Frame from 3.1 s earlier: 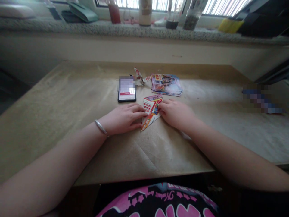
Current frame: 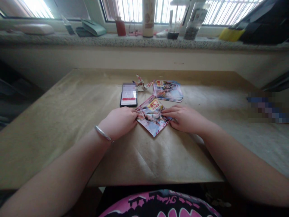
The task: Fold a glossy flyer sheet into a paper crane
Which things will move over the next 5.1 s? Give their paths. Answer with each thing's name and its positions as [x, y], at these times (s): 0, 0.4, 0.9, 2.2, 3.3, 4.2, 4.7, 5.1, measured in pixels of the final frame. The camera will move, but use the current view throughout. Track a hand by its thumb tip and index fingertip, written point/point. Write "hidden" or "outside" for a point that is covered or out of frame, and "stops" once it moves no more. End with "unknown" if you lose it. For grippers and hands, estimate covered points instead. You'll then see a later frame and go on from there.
glossy flyer sheet: [153, 116] [153, 113] [153, 107] [153, 106] [154, 109] stops
left hand: [140, 120]/[141, 117] [140, 119]/[140, 116] [140, 113]/[136, 115] [135, 110]/[136, 110] [146, 122]/[153, 120] [149, 119]/[148, 124] [146, 116]/[144, 119] [145, 115]/[142, 118]
right hand: [171, 121]/[161, 117] [169, 118]/[164, 118] [168, 112]/[168, 116] [171, 113]/[170, 112] [169, 119]/[166, 119] [163, 122]/[162, 124] [163, 119]/[159, 117] [162, 119]/[158, 119]

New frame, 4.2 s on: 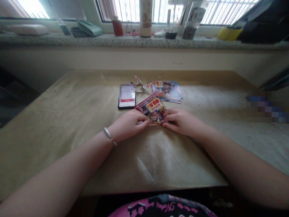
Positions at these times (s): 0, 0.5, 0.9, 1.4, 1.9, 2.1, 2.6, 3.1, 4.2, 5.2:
left hand: [148, 122]/[147, 127] [145, 119]/[143, 122] [144, 118]/[141, 120] [146, 123]/[145, 120] [145, 122]/[145, 117] [146, 123]/[145, 118] [146, 122]/[144, 117] [146, 122]/[144, 117] [147, 123]/[148, 117] [153, 127]/[155, 116]
right hand: [163, 125]/[162, 126] [163, 121]/[159, 119] [162, 122]/[158, 121] [162, 120]/[157, 119] [162, 118]/[156, 117] [161, 118]/[156, 116] [161, 117]/[156, 116] [161, 117]/[156, 116] [165, 117]/[162, 119] [166, 116]/[163, 119]

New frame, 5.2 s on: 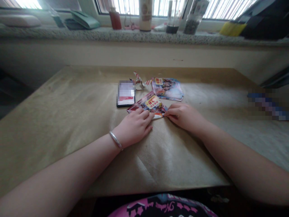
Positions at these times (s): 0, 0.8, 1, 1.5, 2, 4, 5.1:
right hand: [168, 115]/[164, 117] [168, 116]/[164, 118] [167, 117]/[163, 119] [167, 118]/[164, 120] [174, 117]/[171, 120] [180, 112]/[177, 115] [169, 118]/[164, 119]

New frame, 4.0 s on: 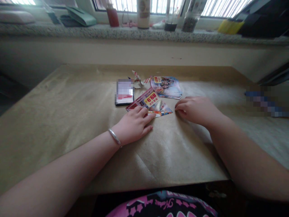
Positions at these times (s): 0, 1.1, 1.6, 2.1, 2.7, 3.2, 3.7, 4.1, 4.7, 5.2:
left hand: [153, 127]/[155, 116] [153, 127]/[155, 115] [153, 127]/[155, 115] [152, 126]/[157, 116] [149, 125]/[155, 118] [144, 125]/[152, 121] [140, 124]/[149, 121] [138, 122]/[146, 124] [133, 122]/[142, 126] [132, 121]/[138, 126]
right hand: [179, 110]/[176, 113] [169, 116]/[163, 117] [167, 118]/[158, 118] [166, 118]/[159, 118] [167, 118]/[158, 118] [166, 118]/[159, 118] [166, 117]/[159, 118] [167, 117]/[159, 118] [168, 117]/[159, 118] [173, 114]/[167, 118]

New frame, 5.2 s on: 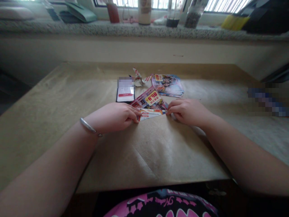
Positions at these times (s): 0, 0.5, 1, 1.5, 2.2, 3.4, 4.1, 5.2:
glossy flyer sheet: [150, 104] [152, 104] [152, 102] [152, 104] [162, 109] [164, 113] [160, 103] [163, 104]
left hand: [133, 119]/[139, 125] [141, 119]/[146, 119] [144, 122]/[149, 121] [142, 121]/[145, 122] [146, 120]/[153, 121] [146, 120]/[153, 119] [145, 118]/[152, 111] [147, 123]/[152, 113]
right hand: [174, 112]/[168, 116] [176, 111]/[171, 113] [166, 117]/[158, 118] [177, 111]/[172, 116] [172, 104]/[165, 95] [172, 104]/[169, 100] [175, 99]/[169, 97] [168, 116]/[169, 119]

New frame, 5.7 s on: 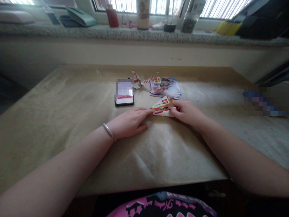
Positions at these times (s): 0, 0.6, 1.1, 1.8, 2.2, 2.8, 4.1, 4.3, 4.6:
left hand: [147, 125]/[154, 113] [148, 126]/[156, 116] [151, 126]/[155, 116] [151, 128]/[157, 118] [151, 128]/[157, 118] [150, 125]/[155, 119] [148, 123]/[153, 120] stops
right hand: [170, 110]/[174, 114] [169, 108]/[171, 112] [168, 109]/[170, 110] [169, 108]/[168, 107] [158, 113]/[161, 114] [158, 112]/[161, 113] [155, 115]/[158, 115] stops

